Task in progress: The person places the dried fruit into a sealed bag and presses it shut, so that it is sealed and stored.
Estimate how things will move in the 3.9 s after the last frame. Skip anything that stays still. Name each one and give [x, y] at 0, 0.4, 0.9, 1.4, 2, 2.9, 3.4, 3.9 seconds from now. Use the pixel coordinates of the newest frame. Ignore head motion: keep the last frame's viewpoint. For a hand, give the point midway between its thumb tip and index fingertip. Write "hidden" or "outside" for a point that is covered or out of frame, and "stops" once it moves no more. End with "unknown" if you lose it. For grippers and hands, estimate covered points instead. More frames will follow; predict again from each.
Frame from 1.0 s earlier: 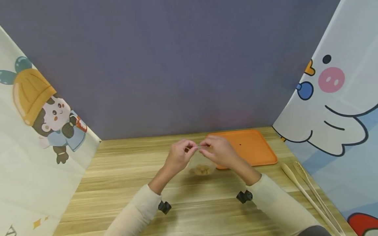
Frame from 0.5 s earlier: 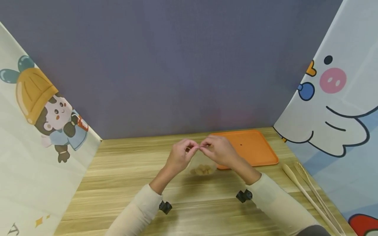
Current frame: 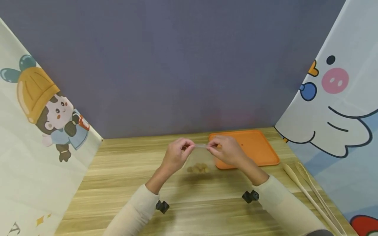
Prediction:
clear zip bag of dried fruit: [199, 161] [200, 162] [199, 161] [200, 161] [201, 172] [196, 179] [197, 188] [198, 194]
left hand: [196, 147] [194, 148] [189, 148] [187, 148] [185, 160] [182, 162] [184, 170] [186, 176]
right hand: [209, 149] [215, 150] [220, 151] [221, 151] [222, 160] [211, 160] [207, 167] [206, 173]

